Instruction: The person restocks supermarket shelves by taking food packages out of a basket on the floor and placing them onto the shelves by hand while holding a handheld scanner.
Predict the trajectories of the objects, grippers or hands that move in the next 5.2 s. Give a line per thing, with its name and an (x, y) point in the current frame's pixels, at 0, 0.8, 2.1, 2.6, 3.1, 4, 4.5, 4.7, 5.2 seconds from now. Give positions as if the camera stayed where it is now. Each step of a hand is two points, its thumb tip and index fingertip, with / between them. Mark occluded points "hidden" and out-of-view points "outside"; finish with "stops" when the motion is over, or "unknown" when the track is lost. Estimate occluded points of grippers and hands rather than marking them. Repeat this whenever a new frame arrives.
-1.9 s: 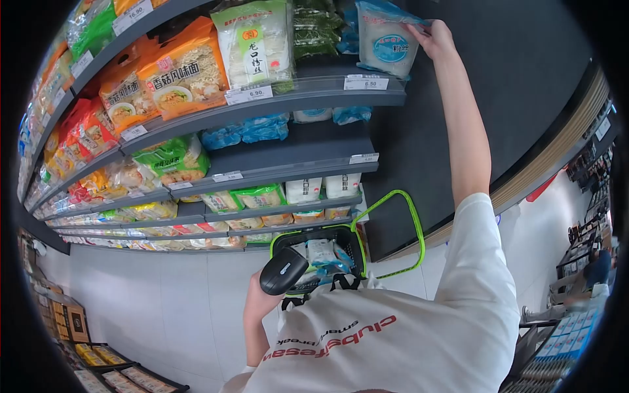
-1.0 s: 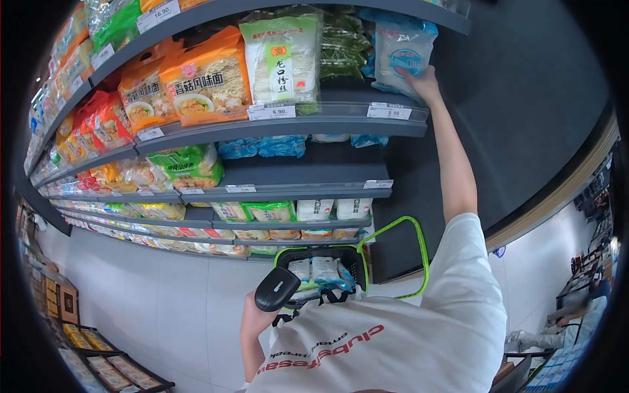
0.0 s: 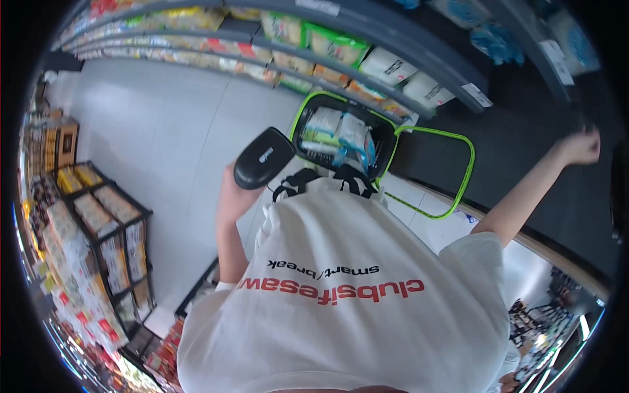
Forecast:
black handheld barcode scanner: (263, 158) (252, 205) (240, 158) (265, 152) (301, 174) (404, 158) (390, 150) (375, 146) (361, 141)
blue and white vermicelli packet: (354, 133) (346, 129) (368, 122) (496, 146) (481, 131) (565, 162) hidden hidden hidden
left hand: (266, 179)/(262, 164) (256, 215)/(250, 205) (244, 174)/(242, 162) (267, 169)/(266, 156) (304, 196)/(307, 175) (411, 182)/(412, 164) (394, 174)/(391, 161) (382, 169)/(380, 156) (371, 164)/(369, 145)
right hand: (595, 133)/(594, 127) (340, 147)/(343, 150) (418, 141)/(414, 139) (551, 160)/(547, 148) (538, 143)/(542, 133) (597, 201)/(602, 204) unknown

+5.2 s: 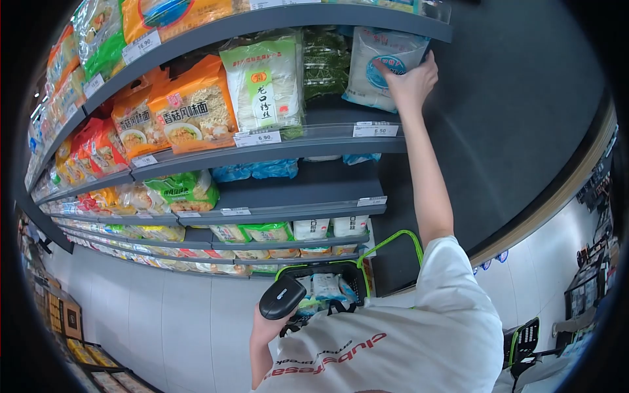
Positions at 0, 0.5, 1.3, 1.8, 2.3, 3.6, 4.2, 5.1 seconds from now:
black handheld barcode scanner: (282, 297) (286, 294) (289, 301) (257, 329) (243, 348) (251, 352) (266, 330) (292, 323)
blue and white vermicelli packet: (385, 69) (404, 75) (398, 79) (360, 84) stops
blue and white vermicelli packet: (325, 285) (325, 285) (325, 285) (325, 285) (325, 285) (304, 282) (337, 289) (374, 273)
left hand: (296, 307)/(289, 297) (298, 303)/(293, 298) (301, 309)/(295, 304) (265, 338)/(260, 333) (251, 354)/(247, 353) (260, 357)/(254, 354) (265, 342)/(264, 326) (290, 335)/(290, 321)
right hand: (378, 62)/(431, 53) (405, 68)/(408, 62) (405, 78)/(427, 73) (383, 255)/(383, 250) (331, 303)/(333, 306) (312, 269)/(312, 269) (349, 251)/(348, 243) (404, 239)/(402, 231)

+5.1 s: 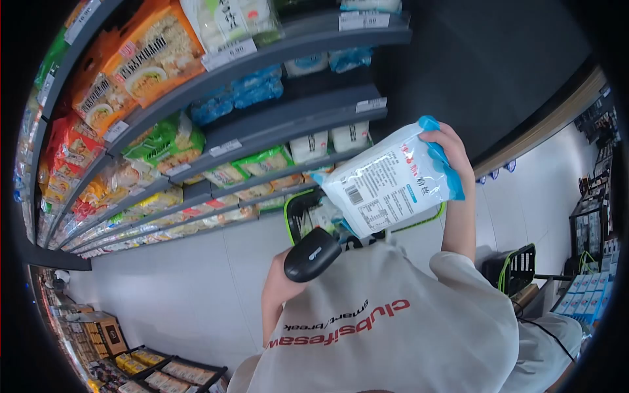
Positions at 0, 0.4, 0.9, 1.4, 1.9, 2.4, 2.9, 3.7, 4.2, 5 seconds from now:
black handheld barcode scanner: (313, 254) (304, 247) (294, 250) (292, 247) (286, 243) (286, 241) (287, 234) (289, 291) (313, 306) (275, 314)
blue and white vermicelli packet: (391, 180) (461, 12) outside outside outside outside outside hidden hidden hidden
green and white vermicelli packet: hidden hidden hidden hidden (322, 219) (322, 219) (322, 219) (322, 219) (318, 231) (308, 227)
left hand: (313, 269)/(310, 252) (308, 264)/(303, 250) (304, 263)/(296, 253) (300, 261)/(293, 250) (297, 255)/(289, 244) (297, 252)/(290, 242) (297, 246)/(291, 237) (296, 298)/(289, 294) (317, 306)/(312, 307) (279, 316)/(274, 315)
right hand: (423, 134)/(417, 126) (522, 32)/(512, 24) outside outside outside outside outside (332, 229)/(337, 232) (302, 227)/(310, 234) (300, 217)/(303, 221)

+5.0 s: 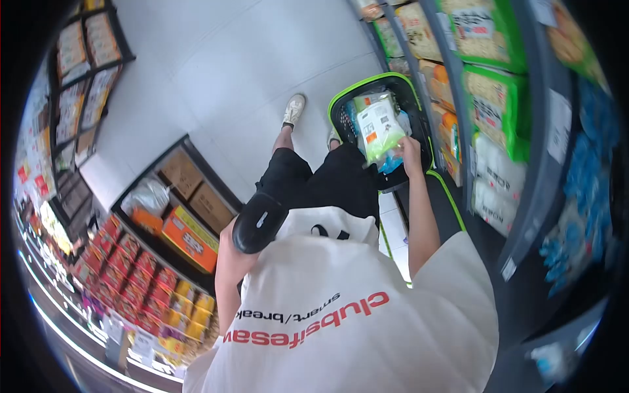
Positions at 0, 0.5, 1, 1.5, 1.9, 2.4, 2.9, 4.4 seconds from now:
black handheld barcode scanner: (259, 222) (224, 230) (250, 304) (332, 328) (378, 328) (392, 340) (401, 326) (423, 326)
green and white vermicelli packet: (379, 129) (367, 207) (365, 244) (393, 259) (482, 288) (551, 369) hidden hidden
left hand: (263, 239)/(256, 219) (205, 242)/(217, 223) (225, 304)/(252, 298) (309, 330)/(334, 324) (356, 335)/(381, 326) (373, 346)/(392, 337) (377, 332)/(398, 324) (399, 332)/(414, 326)
right hand: (401, 138)/(396, 143) (413, 271)/(416, 255) (414, 309)/(422, 294) (438, 319)/(447, 307) (469, 359)/(477, 351) outside unknown

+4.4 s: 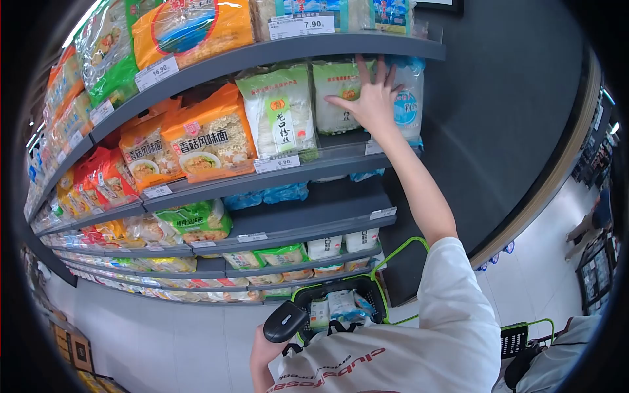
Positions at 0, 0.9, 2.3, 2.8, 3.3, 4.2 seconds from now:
black handheld barcode scanner: (285, 321) (292, 319) (292, 323) (286, 358) (296, 382) (299, 379)
left hand: (292, 333)/(287, 326) (300, 331)/(293, 321) (293, 337)/(290, 319) (289, 368)/(280, 361) (300, 383)/(293, 382) (303, 384)/(296, 381)
right hand: (329, 97)/(357, 56) (335, 81)/(350, 61) (373, 165)/(372, 157) (332, 318)/(336, 323) (320, 318)/(326, 324) (312, 316)/(318, 316)

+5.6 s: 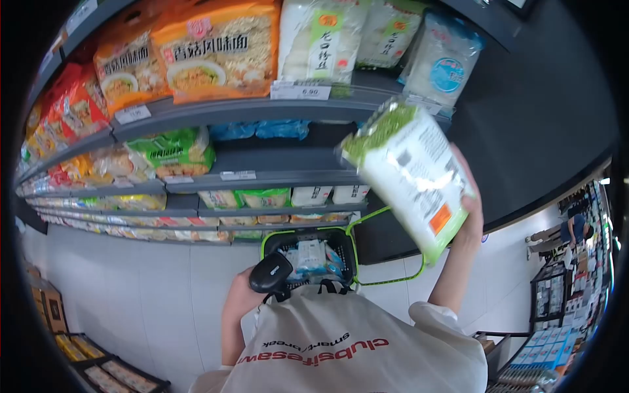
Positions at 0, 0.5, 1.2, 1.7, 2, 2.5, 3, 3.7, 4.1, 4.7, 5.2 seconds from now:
black handheld barcode scanner: (271, 272) (267, 275) (267, 275) (270, 276) (276, 276) (279, 276) (284, 275) (282, 274) (282, 278) (280, 299) (291, 339)
green and white vermicelli packet: (413, 179) (419, 72) (386, 44) (384, 39) (384, 39) (381, 36) (379, 38) (384, 44) (384, 44) hidden hidden
left hand: (274, 287)/(268, 270) (270, 289)/(265, 276) (273, 289)/(267, 277) (274, 289)/(269, 278) (280, 288)/(275, 278) (285, 290)/(278, 278) (291, 289)/(284, 277) (286, 289)/(281, 276) (285, 292)/(281, 277) (282, 311)/(280, 299) (297, 346)/(288, 339)
right hand: (464, 196)/(451, 149) (483, 72)/(458, 73) (410, 43)/(442, 37) (369, 63)/(414, 25) (372, 57)/(413, 25) (375, 32)/(415, 9) (375, 14)/outside (467, 73)/(494, 78) (459, 85)/(453, 81) (351, 258)/(352, 259) (331, 274)/(332, 279)

